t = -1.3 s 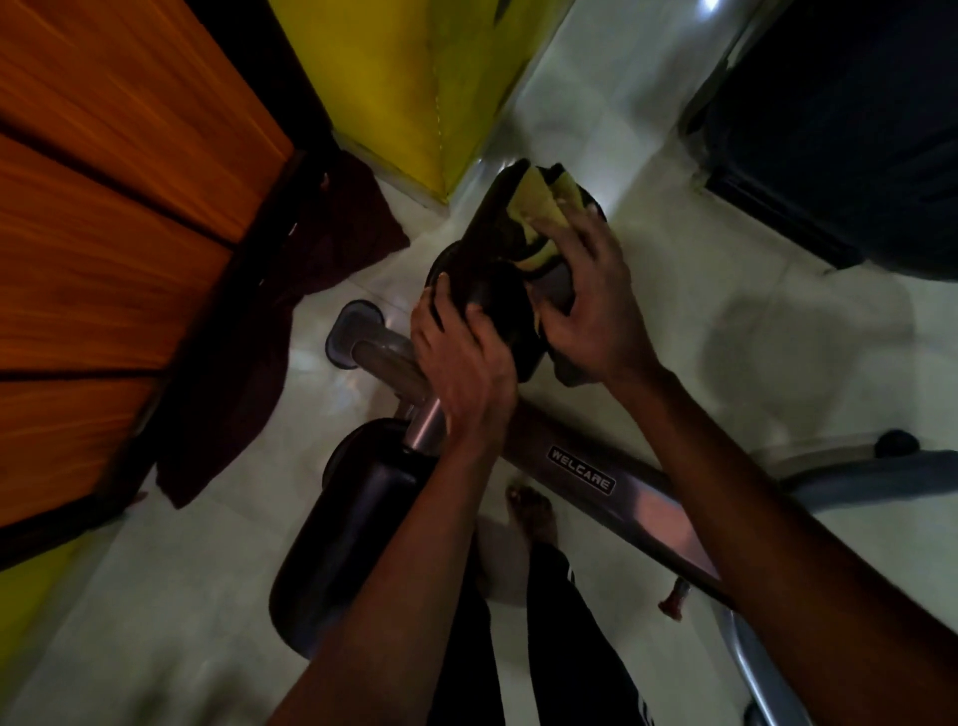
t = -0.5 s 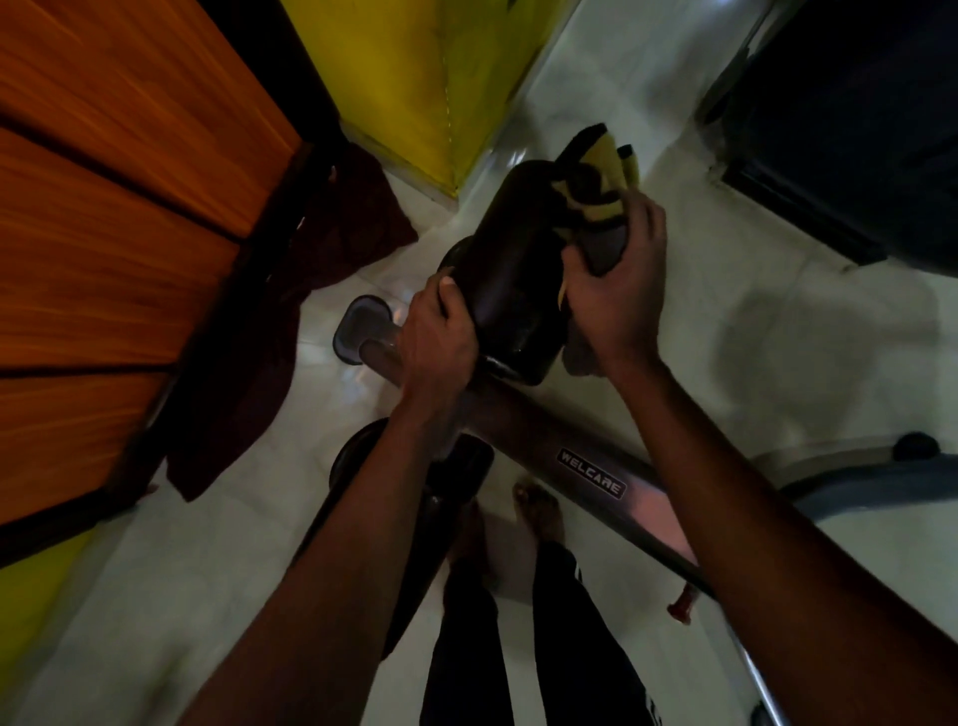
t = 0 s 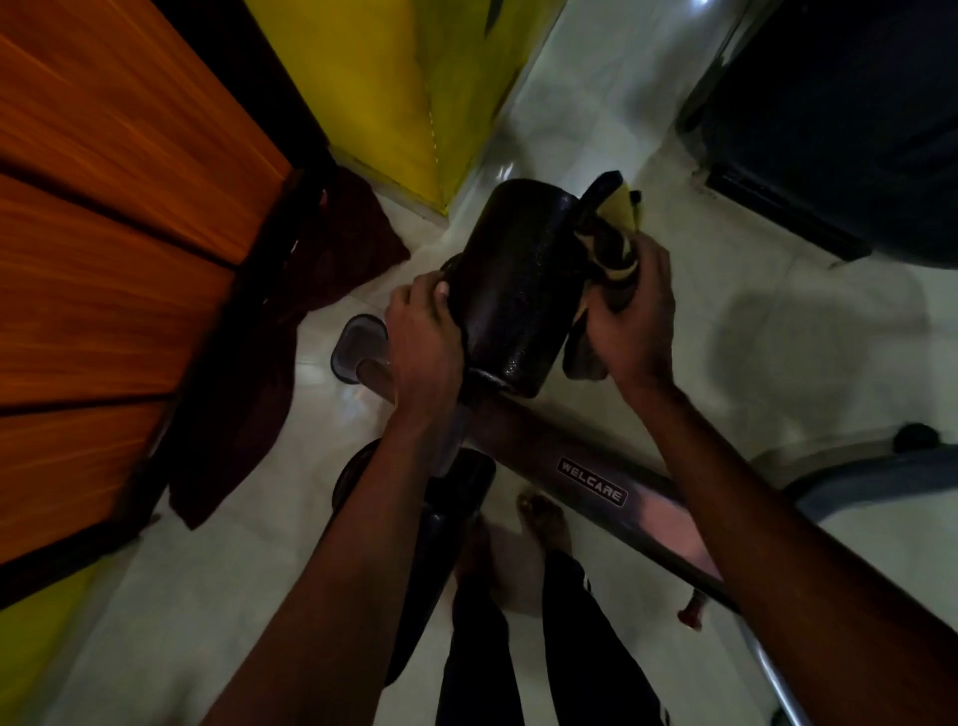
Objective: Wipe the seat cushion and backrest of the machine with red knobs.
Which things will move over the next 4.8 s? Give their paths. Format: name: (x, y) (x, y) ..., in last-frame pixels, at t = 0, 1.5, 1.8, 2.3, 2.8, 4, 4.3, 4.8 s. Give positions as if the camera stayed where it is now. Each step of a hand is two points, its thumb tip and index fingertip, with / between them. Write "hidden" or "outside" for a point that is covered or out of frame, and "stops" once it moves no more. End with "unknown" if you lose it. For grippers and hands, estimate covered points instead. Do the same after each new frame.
yellow and gray cleaning cloth: (606, 251) (583, 277) (557, 294) (597, 258) (567, 284) (501, 332) (567, 341) (572, 337)
left hand: (438, 288)/(441, 275) (472, 277)/(456, 249) (472, 283)/(461, 267) (440, 280)/(439, 276) (454, 279)/(449, 282) (446, 305)/(456, 285) (439, 304)/(446, 272) (484, 286)/(458, 267)
right hand: (593, 284)/(616, 242) (569, 297)/(600, 259) (535, 349)/(544, 287) (579, 281)/(609, 250) (552, 318)/(569, 266) (488, 397)/(477, 328) (551, 364)/(578, 321) (557, 336)/(583, 314)

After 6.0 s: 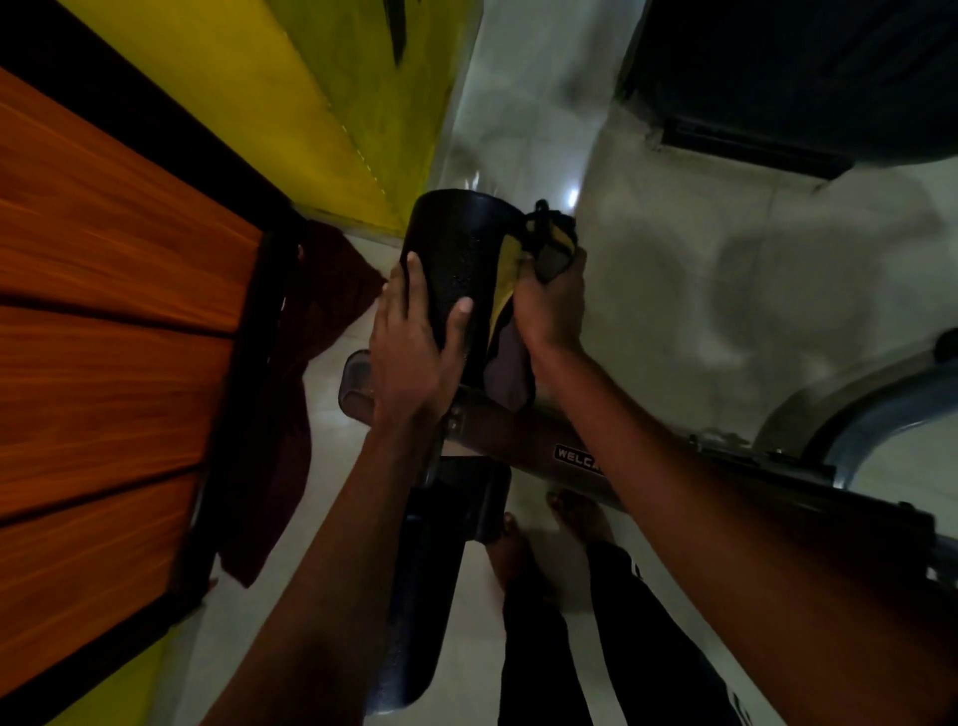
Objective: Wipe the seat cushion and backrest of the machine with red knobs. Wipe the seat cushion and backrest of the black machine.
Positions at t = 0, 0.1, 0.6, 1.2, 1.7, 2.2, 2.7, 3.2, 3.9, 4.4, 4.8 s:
yellow and gray cleaning cloth: (530, 284) (536, 278) (446, 230) (537, 294) (554, 288) hidden hidden hidden hidden hidden hidden
left hand: (459, 299)/(413, 259) (451, 296)/(405, 258) (419, 291)/(403, 261) (393, 290)/(399, 275) (382, 286)/(377, 262) unknown
right hand: (525, 259)/(554, 249) (528, 251)/(558, 239) (414, 252)/(420, 196) (531, 269)/(552, 259) (535, 225)/(546, 248) unknown

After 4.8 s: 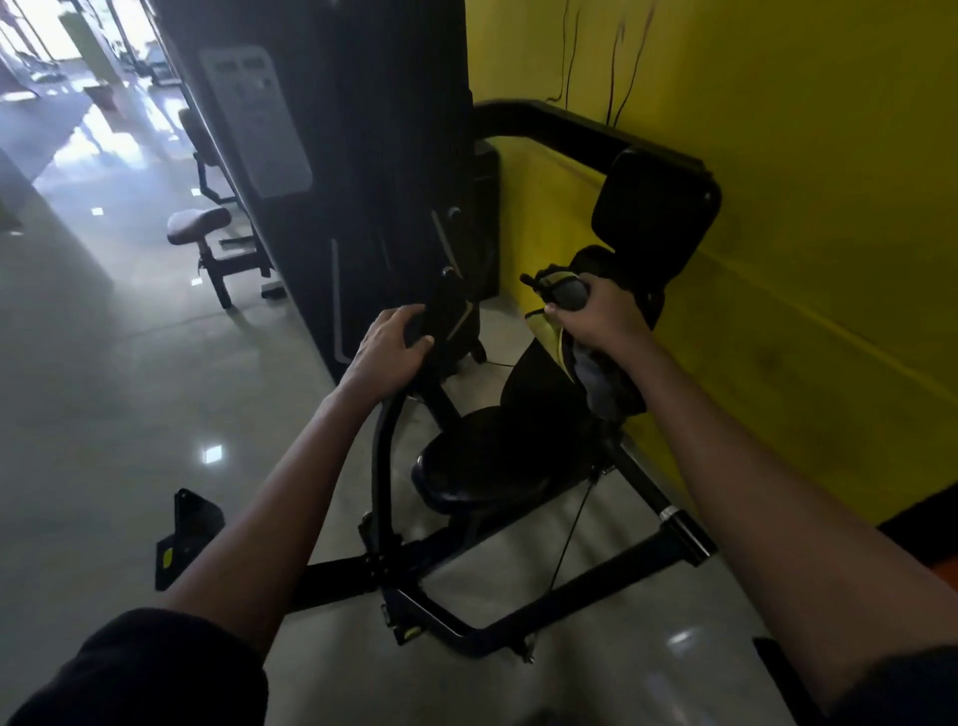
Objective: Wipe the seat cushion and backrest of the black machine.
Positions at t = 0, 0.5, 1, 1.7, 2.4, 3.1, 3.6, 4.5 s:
yellow and gray cleaning cloth: (581, 338) (513, 356) (488, 428) (471, 439) (446, 453) (434, 465) (435, 485) (438, 498)
left hand: (431, 338)/(423, 304) (418, 371)/(411, 356) (425, 450)/(420, 440) (424, 469)/(416, 456) (378, 460)/(414, 466) (375, 447)/(412, 465) (381, 442)/(413, 462) (399, 447)/(416, 454)
right hand: (545, 304)/(561, 293) (487, 336)/(499, 330) (467, 414)/(479, 408) (453, 436)/(465, 427) (430, 461)/(435, 446) (418, 486)/(413, 464) (428, 504)/(417, 481) (429, 518)/(425, 494)

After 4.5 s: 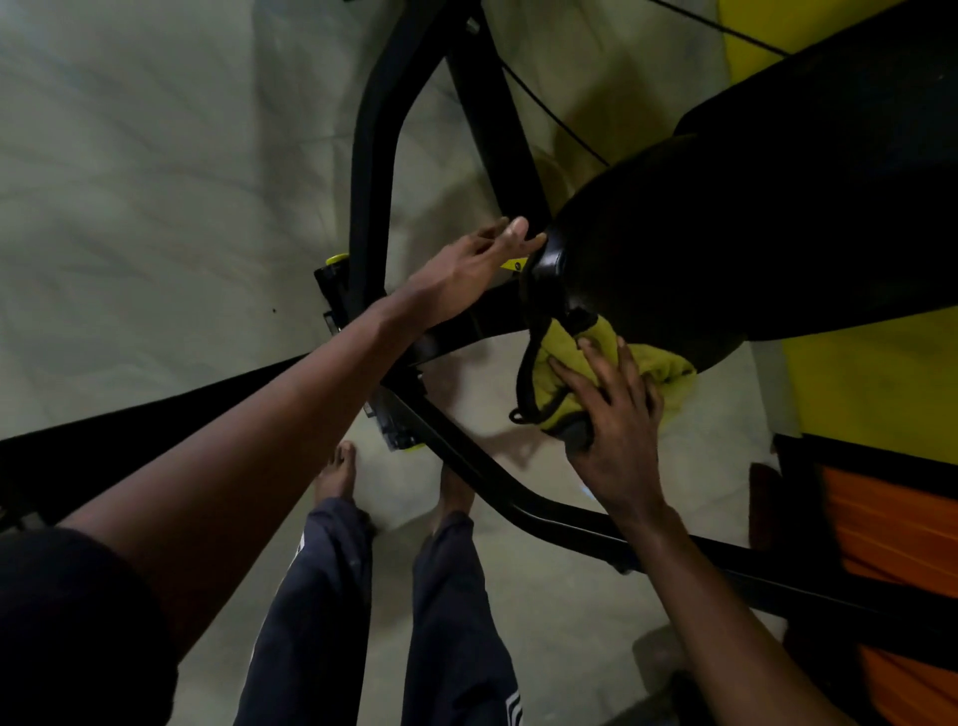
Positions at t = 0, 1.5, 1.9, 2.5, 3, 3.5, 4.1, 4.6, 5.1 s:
yellow and gray cleaning cloth: (593, 377) (594, 225) (627, 189) (693, 237) (690, 297) (661, 380) (683, 380) (709, 371) (712, 363)
left hand: (519, 223)/(543, 242) (538, 297)/(530, 264) (562, 230)/(562, 234) (558, 224)/(557, 210) (574, 219)/(567, 207) (626, 198)/(591, 195) (626, 199)/(590, 187) (631, 201)/(594, 193) (633, 202)/(601, 191)
right hand: (562, 413)/(559, 356) (545, 251)/(531, 211) (593, 195)/(609, 170) (655, 216)/(681, 212) (664, 267)/(686, 263) (639, 375)/(673, 357) (679, 362)/(703, 359) (718, 352)/(727, 360) (742, 339)/(726, 348)

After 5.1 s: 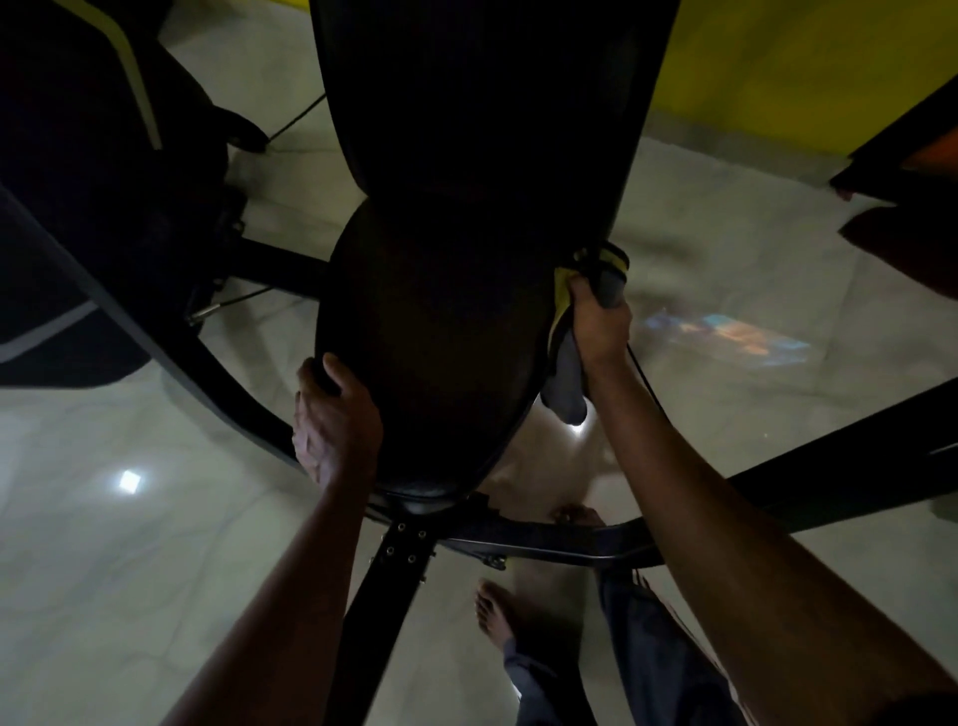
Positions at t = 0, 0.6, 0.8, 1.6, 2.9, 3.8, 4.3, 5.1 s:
yellow and gray cleaning cloth: (579, 314) (563, 289) (554, 285) (398, 274) (483, 233) (532, 249) (388, 163) (362, 118)
left hand: (322, 360)/(316, 361) (322, 360)/(315, 361) (322, 362)/(304, 361) (328, 362)/(307, 362) (339, 270)/(329, 277) (349, 260)/(327, 271) (350, 265)/(336, 277) (349, 225)/(352, 234)
right hand: (569, 279)/(581, 285) (536, 258)/(569, 227) (521, 267)/(550, 235) (379, 325)/(363, 287) (443, 245)/(466, 199) (486, 251)/(524, 218) (391, 202)/(342, 152) (391, 170)/(367, 149)

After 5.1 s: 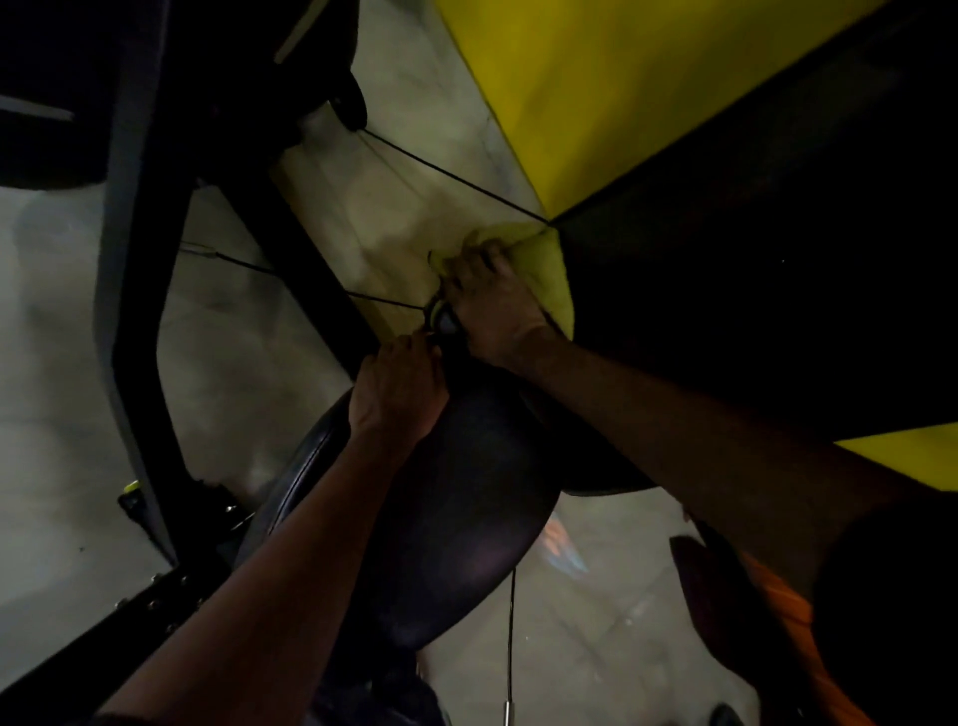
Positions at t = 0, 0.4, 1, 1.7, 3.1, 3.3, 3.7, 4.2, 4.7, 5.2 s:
yellow and gray cleaning cloth: (503, 281) (552, 274) (604, 249) (578, 363) (764, 387) (751, 348) (761, 278) (755, 164) (725, 159) (936, 107)
left hand: (432, 353)/(422, 349) (439, 359)/(432, 322) (447, 354)/(436, 327) (448, 358)/(431, 329) (612, 220)/(587, 193) (613, 223)/(587, 190) (586, 241)/(583, 187) (577, 251)/(559, 217) (567, 260)/(554, 218) (571, 252)/(557, 215)
right hand: (492, 334)/(484, 298) (529, 312)/(505, 274) (564, 300)/(537, 238) (550, 402)/(552, 375) (703, 403)/(744, 337) (680, 355)/(721, 289) (679, 295)/(721, 209) (661, 213)/(668, 121) (627, 203)/(653, 109) (803, 181)/(799, 90)

